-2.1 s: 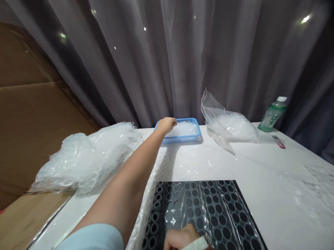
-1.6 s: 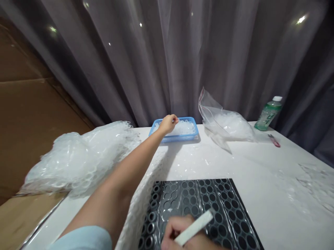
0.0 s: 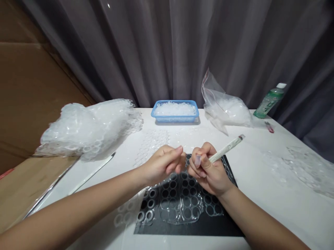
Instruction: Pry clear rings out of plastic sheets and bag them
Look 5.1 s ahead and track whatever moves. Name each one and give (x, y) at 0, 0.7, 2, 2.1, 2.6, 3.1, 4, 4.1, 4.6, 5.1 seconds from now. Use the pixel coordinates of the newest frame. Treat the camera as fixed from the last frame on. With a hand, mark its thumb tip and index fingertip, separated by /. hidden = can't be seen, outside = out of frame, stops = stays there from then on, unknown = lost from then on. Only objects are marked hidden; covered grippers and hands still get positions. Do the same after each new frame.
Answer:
white pen-shaped pry tool: (222, 151) (226, 153) (225, 152) (224, 152) (216, 147) (204, 148) (182, 203) (182, 203) (182, 209) (182, 204)
small clear plastic ring: (198, 161) (197, 166) (196, 164) (198, 165) (194, 148) hidden hidden hidden hidden hidden
left hand: (186, 151)/(174, 174) (189, 164)/(195, 167) (188, 171)/(186, 178) (189, 198)/(170, 197) (196, 147)/(190, 151) (188, 112)/(189, 111) (147, 224)/(148, 224) (149, 230)/(150, 229) (112, 220)/(112, 233) (153, 214)/(153, 218)
right hand: (202, 155)/(202, 158) (202, 160)/(202, 164) (200, 159)/(205, 163) (200, 158)/(205, 163) (195, 145)/(197, 150) (192, 143)/(193, 148) (161, 209)/(168, 217) (161, 209)/(168, 217) (162, 211)/(168, 221) (161, 205)/(167, 214)

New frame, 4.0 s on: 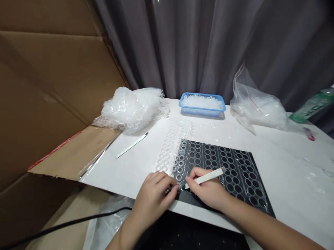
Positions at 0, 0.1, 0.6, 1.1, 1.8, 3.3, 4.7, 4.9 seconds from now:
white pen-shaped pry tool: (206, 178) (206, 178) (206, 182) (206, 179) (206, 173) (205, 145) stops
left hand: (177, 185)/(176, 186) (177, 191)/(177, 191) (154, 173)/(153, 183) (179, 181)/(178, 185) (180, 174)/(179, 176) (166, 142)/(162, 152) (183, 153)/(181, 154) (183, 155)/(182, 156)
right hand: (188, 178)/(193, 185) (187, 178)/(193, 186) (188, 180)/(193, 188) (187, 175)/(191, 183) (188, 169)/(191, 176) (185, 149)/(191, 152) (188, 145)/(194, 148) (188, 145)/(194, 148)

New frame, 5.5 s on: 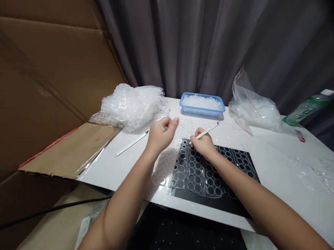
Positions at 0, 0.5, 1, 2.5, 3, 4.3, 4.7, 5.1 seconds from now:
white pen-shaped pry tool: (205, 133) (201, 136) (201, 135) (200, 123) (202, 132) (201, 129) (197, 116) (199, 124)
left hand: (172, 121)/(170, 132) (185, 148)/(185, 149) (173, 126)/(173, 129) (182, 143)/(184, 143) (185, 144)/(185, 144) (185, 140)/(186, 141) (167, 102)/(165, 112) (185, 134)/(184, 135)
right hand: (190, 140)/(194, 141) (191, 140)/(194, 142) (191, 139)/(195, 140) (190, 131)/(193, 131) (192, 136)/(195, 138) (191, 132)/(194, 133) (189, 125)/(191, 125) (191, 128)/(194, 130)

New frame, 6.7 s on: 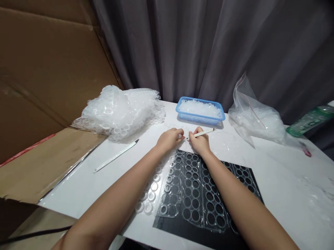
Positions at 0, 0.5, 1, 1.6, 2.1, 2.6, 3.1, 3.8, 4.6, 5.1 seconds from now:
white pen-shaped pry tool: (201, 133) (200, 134) (204, 130) (201, 128) (198, 125) (199, 126) (200, 126) (197, 125) (199, 126) (200, 128)
left hand: (184, 137)/(183, 136) (184, 140)/(185, 140) (176, 123)/(175, 130) (182, 136)/(183, 135) (179, 127)/(179, 128) (182, 128)/(182, 129) (185, 135)/(183, 136) (186, 132)/(185, 132) (186, 130)/(186, 129) (180, 107)/(179, 109)
right hand: (191, 132)/(195, 136) (189, 132)/(194, 136) (191, 131)/(194, 134) (190, 129)/(193, 132) (190, 130)/(191, 130) (189, 126)/(192, 129) stops

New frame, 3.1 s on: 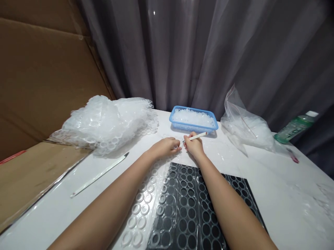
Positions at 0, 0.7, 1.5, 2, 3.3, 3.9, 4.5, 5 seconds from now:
white pen-shaped pry tool: (196, 137) (193, 136) (195, 136) (196, 139) (193, 139) (191, 139) (189, 141) (192, 141)
left hand: (180, 147)/(178, 148) (181, 143)/(180, 143) (181, 141)/(181, 140) (175, 118)/(174, 120) (186, 110)/(183, 106) (178, 119)/(178, 118) (174, 138)/(175, 138) (166, 124)/(168, 130)
right hand: (185, 136)/(188, 140) (185, 137)/(187, 140) (185, 135)/(188, 138) (185, 135)/(188, 139) (180, 136)/(184, 138) (180, 134)/(183, 141) stops

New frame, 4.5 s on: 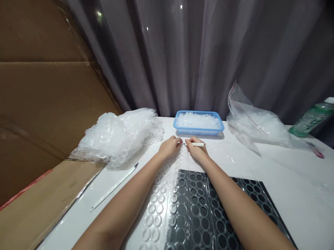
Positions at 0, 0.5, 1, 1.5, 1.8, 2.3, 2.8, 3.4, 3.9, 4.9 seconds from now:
left hand: (180, 143)/(182, 143) (171, 130)/(174, 135) (183, 146)/(182, 148) (180, 146)/(179, 147) (181, 149)/(181, 149) (170, 139)/(172, 144) (179, 151)/(181, 151) (180, 150)/(182, 151) (179, 148)/(180, 149) (182, 151)/(180, 154)
right hand: (186, 139)/(187, 145) (188, 139)/(189, 146) (187, 141)/(189, 148) (187, 142)/(188, 149) (187, 142)/(188, 149) (186, 144)/(187, 151) (188, 141)/(190, 150) (187, 143)/(190, 151) (185, 146)/(188, 153) (184, 144)/(186, 152)

